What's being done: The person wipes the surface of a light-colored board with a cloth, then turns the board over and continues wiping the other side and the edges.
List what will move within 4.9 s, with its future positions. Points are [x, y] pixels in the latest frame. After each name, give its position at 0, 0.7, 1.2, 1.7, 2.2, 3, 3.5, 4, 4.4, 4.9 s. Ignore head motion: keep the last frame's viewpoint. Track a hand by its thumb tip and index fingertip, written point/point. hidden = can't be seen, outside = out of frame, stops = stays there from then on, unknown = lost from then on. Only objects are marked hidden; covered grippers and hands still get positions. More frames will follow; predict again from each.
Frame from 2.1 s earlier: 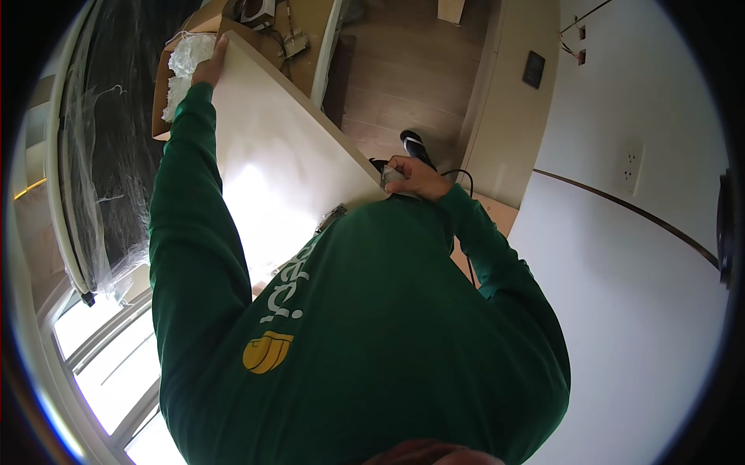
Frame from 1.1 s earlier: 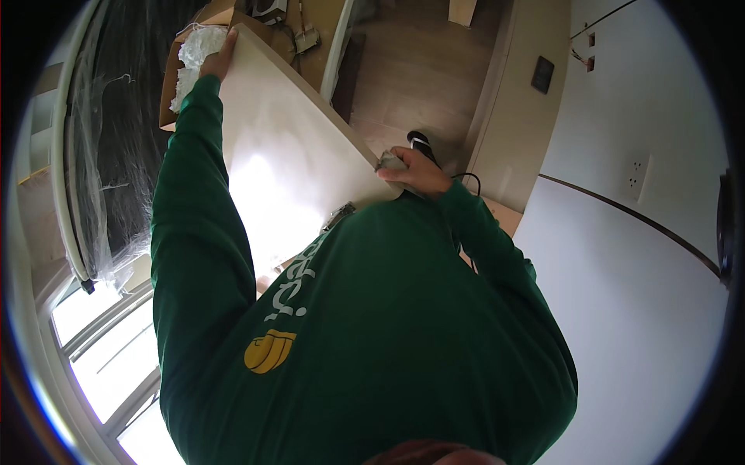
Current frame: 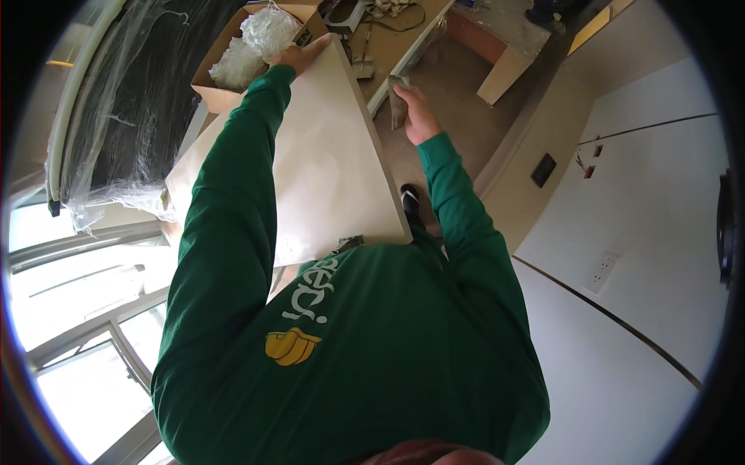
beige cabinet door board with hinges: [297, 169] [251, 184] [247, 212] [235, 200] [222, 192] [232, 198] [234, 186] [260, 181] [266, 190] [277, 195]
small gray sanding pad: [398, 102] [347, 32] [389, 127] [423, 223] [420, 190] [363, 69] [405, 167] hidden hidden hidden
left hand: [331, 39]/[301, 51] [329, 34]/[318, 52] [312, 44]/[300, 47] [323, 43]/[322, 35] [327, 43]/[326, 32] [318, 37]/[303, 44] [314, 38]/[304, 54] [253, 226]/[243, 240] [275, 251]/[284, 238] [327, 245]/[328, 224]
right hand: [398, 88]/[396, 89] [367, 36]/[340, 27] [415, 188]/[388, 192] [431, 222]/[408, 224] [432, 214]/[410, 212] [386, 76]/[352, 73] [385, 154]/[380, 152] [378, 164]/[375, 155] [391, 152]/[385, 136] [387, 154]/[377, 138]

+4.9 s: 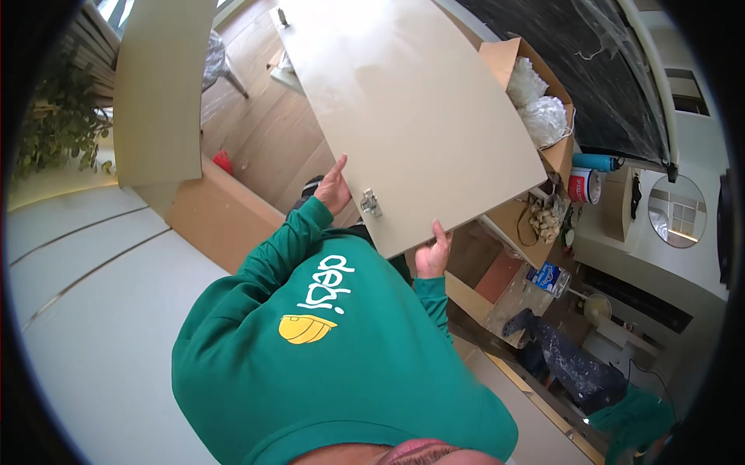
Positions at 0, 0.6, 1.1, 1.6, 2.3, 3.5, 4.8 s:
beige cabinet door board with hinges: [402, 105] [419, 121] [412, 128] [413, 130] [416, 128] [406, 119] [413, 113]
small gray sanding pad: hidden [456, 235] [426, 234] [418, 236] [403, 249] [492, 194] [553, 163]
left hand: [343, 154]/[359, 151] [360, 184]/[366, 176] [364, 182]/[370, 177] [366, 182]/[371, 177] [366, 181]/[370, 177] [356, 182]/[362, 177] [354, 182]/[362, 176]
right hand: [436, 222]/[446, 210] [463, 255]/[462, 229] [418, 257]/[408, 235] [415, 259]/[404, 237] [417, 258]/[405, 238] [496, 214]/[488, 186] [554, 182]/[557, 156]

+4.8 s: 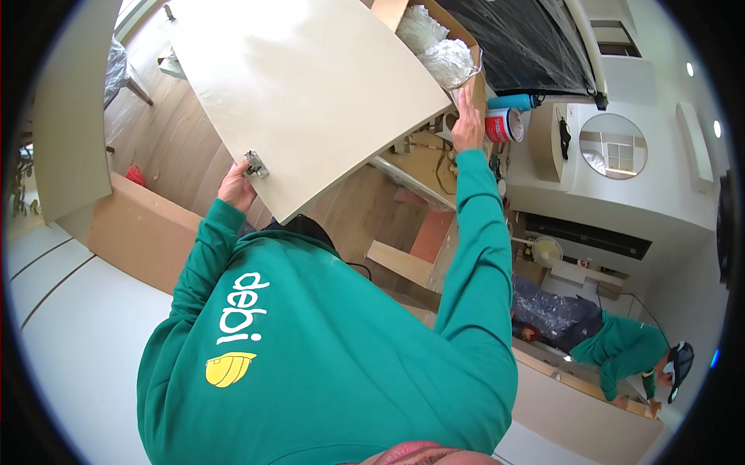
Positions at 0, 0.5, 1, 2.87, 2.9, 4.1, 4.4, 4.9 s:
small gray sanding pad: [458, 99] [304, 210] [328, 183] [295, 201] [293, 202] [298, 189] [342, 177] [319, 180]
left hand: [245, 159]/[254, 151] [249, 159]/[256, 152] [253, 156]/[258, 150] [260, 150]/[262, 147] stops
right hand: [462, 119]/[460, 90] [331, 216]/[306, 193] [331, 208]/[314, 182] [292, 211]/[293, 192] [293, 210]/[294, 192] [300, 196]/[298, 180] [354, 185]/[342, 171] [334, 191]/[306, 177]

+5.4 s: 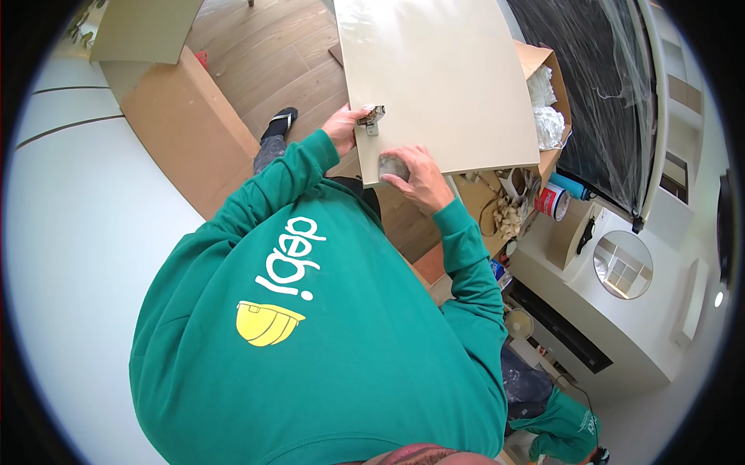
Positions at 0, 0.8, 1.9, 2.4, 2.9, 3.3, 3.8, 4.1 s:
small gray sanding pad: [392, 169] [383, 169] [382, 166] [385, 166] [429, 168] [383, 168] [380, 166] [377, 168]
right hand: [386, 176]/[386, 154] [379, 178]/[379, 159] [379, 178]/[372, 159] [380, 178]/[373, 157] [417, 172]/[423, 154] [379, 178]/[377, 160] stops

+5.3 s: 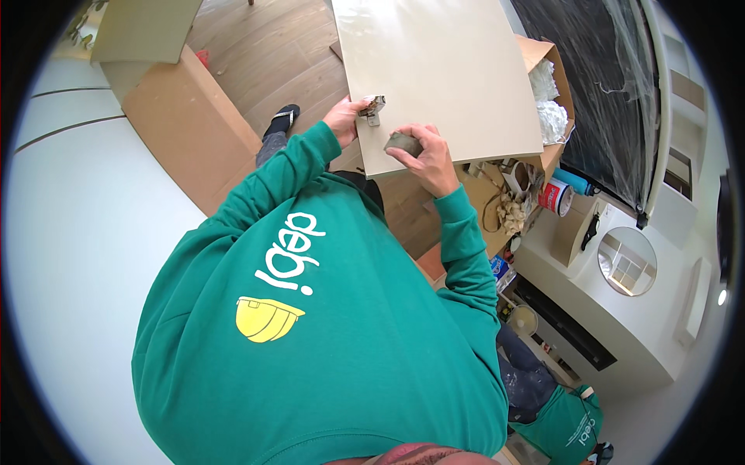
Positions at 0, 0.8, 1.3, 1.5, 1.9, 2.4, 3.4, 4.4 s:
small gray sanding pad: [403, 145] [394, 197] [435, 178] [421, 168] [415, 171] [417, 173] [416, 173] [463, 163]
right hand: [386, 159]/[391, 137] [387, 191]/[397, 164] [435, 188]/[438, 167] [421, 178]/[420, 158] [407, 183]/[404, 161] [402, 181]/[395, 160] [407, 180]/[399, 155] [442, 172]/[439, 147]

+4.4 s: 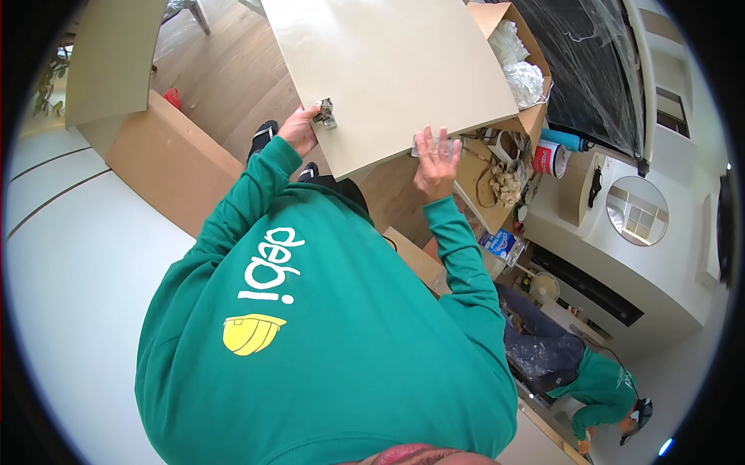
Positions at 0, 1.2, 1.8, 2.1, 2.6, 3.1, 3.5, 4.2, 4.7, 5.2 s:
beige cabinet door board with hinges: [378, 56] [378, 45] [374, 42] [376, 43] [375, 48] [376, 47] [371, 37] [391, 29] [375, 38] [367, 25]
small gray sanding pad: [434, 148] [522, 117] [487, 122] [484, 124] [360, 167] [367, 162] hidden hidden hidden hidden
left hand: [319, 105]/[324, 101] [307, 107]/[315, 104] [306, 109]/[313, 104] [305, 108]/[313, 104] [307, 107]/[316, 104] [311, 106]/[321, 102] [303, 105]/[313, 101] [292, 103]/[305, 100] [314, 106]/[322, 102] [319, 105]/[325, 105]
right hand: [415, 161]/[406, 137] [515, 124]/[517, 104] [488, 137]/[479, 112] [488, 138]/[479, 113] [353, 187]/[335, 165] [361, 181]/[342, 161] [522, 150]/[530, 139] [458, 104]/[477, 87] [397, 137]/[407, 109] [404, 94]/[428, 70]

